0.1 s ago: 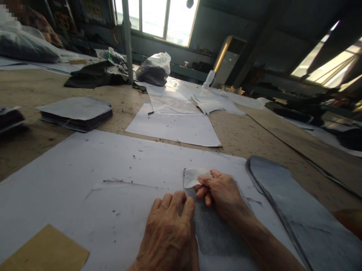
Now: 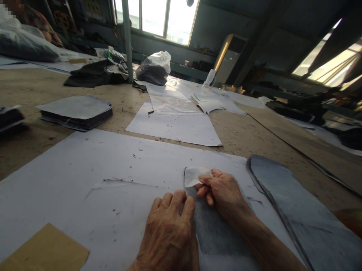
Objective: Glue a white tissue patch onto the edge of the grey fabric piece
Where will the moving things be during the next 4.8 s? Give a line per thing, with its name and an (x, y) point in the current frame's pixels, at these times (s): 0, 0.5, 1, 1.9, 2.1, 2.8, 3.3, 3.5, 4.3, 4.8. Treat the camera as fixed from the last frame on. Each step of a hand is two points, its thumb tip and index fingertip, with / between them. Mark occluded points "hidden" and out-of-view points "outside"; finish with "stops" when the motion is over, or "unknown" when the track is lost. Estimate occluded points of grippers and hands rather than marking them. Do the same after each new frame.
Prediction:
white tissue patch: (195, 177) (201, 172) (196, 175) (194, 177) (194, 177) (195, 178) (194, 180) (194, 180) (189, 180) (189, 180)
left hand: (187, 219)/(193, 203) (188, 219)/(193, 204) (188, 220)/(193, 204) (186, 222)/(190, 190) (187, 225)/(193, 191) (186, 221)/(192, 192) (186, 217)/(190, 192) (186, 217)/(191, 191) (187, 218)/(192, 192) (188, 221)/(193, 194)
right hand: (200, 178)/(203, 181) (205, 171)/(211, 177) (201, 174)/(205, 178) (199, 177)/(202, 180) (199, 176)/(202, 182) (205, 177)/(209, 182) (206, 178)/(208, 183) (206, 178)/(208, 183) (201, 180)/(188, 173) (200, 182)/(187, 173)

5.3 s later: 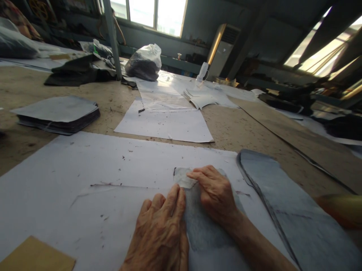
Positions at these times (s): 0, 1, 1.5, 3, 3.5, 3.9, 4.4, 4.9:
left hand: (176, 218)/(184, 191) (177, 222)/(181, 192) (174, 219)/(169, 186) (169, 181)/(177, 184) (174, 187)/(181, 181) (176, 178)/(173, 181) (175, 177)/(173, 178) (174, 174)/(171, 176)
right hand: (201, 177)/(188, 176) (216, 180)/(206, 176) (188, 189)/(185, 193) (185, 186)/(186, 192) (188, 184)/(185, 188) (210, 173)/(205, 174) (195, 179)/(195, 183) (195, 176)/(195, 181)

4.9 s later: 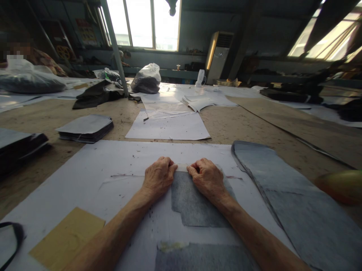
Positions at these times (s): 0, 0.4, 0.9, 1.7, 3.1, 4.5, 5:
white tissue patch: (182, 168) (182, 167) (182, 167) (192, 166) (185, 170) (190, 170) (190, 170)
glue bottle with green nozzle: (340, 187) (340, 187) (340, 187) (340, 187) (340, 187) (340, 187) (331, 189)
left hand: (174, 165)/(172, 168) (174, 165)/(171, 167) (173, 164)/(171, 165) (179, 177)/(187, 174) (171, 173)/(180, 170) (178, 185)/(192, 181) (177, 186)/(196, 175)
right hand: (192, 166)/(193, 170) (191, 165)/(192, 170) (191, 165)/(193, 169) (204, 159)/(204, 158) (203, 171)/(192, 171) outside unknown

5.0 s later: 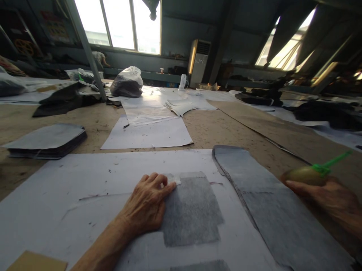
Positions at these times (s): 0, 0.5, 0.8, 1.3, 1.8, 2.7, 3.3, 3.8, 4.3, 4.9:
glue bottle with green nozzle: (295, 186) (281, 195) (240, 210) (221, 205) (211, 193) (209, 176) (206, 180) (209, 175) (208, 183) (208, 170)
left hand: (158, 201)/(178, 185) (158, 202)/(174, 190) (159, 201)/(173, 194) (159, 203)/(172, 195) (158, 203)/(170, 197) (158, 202)/(169, 199) stops

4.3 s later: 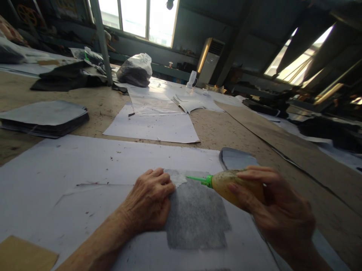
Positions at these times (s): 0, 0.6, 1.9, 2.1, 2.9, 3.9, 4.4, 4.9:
glue bottle with green nozzle: (237, 188) (236, 174) (226, 193) (233, 192) (229, 192) (224, 198) (226, 194) (224, 193)
right hand: (235, 184)/(242, 177) (231, 172)/(236, 153) (222, 190)/(229, 185) (226, 189)/(234, 184) (222, 188)/(230, 185) (221, 195)/(229, 190) (218, 192)/(228, 187) (217, 190)/(227, 186)

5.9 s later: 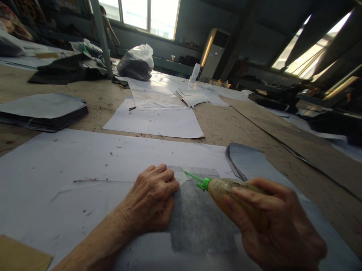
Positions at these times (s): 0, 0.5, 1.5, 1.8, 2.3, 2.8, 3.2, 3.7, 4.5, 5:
glue bottle with green nozzle: (236, 199) (231, 192) (226, 200) (240, 200) (236, 197) (236, 198) (229, 194) (213, 193) (207, 183) (212, 180)
left hand: (167, 197)/(177, 194) (168, 197)/(176, 196) (166, 197)/(174, 198) (165, 196)/(174, 197) (166, 196)/(173, 198) (166, 197)/(172, 198) (166, 199)/(176, 196) (166, 201)/(172, 202) stops
right hand: (227, 195)/(240, 189) (222, 189)/(232, 184) (224, 198)/(234, 192) (228, 198)/(242, 190) (226, 194)/(239, 188) (227, 197)/(238, 188) (220, 192)/(229, 185) (210, 192)/(216, 183) (202, 181)/(206, 175) (208, 184)/(215, 174)

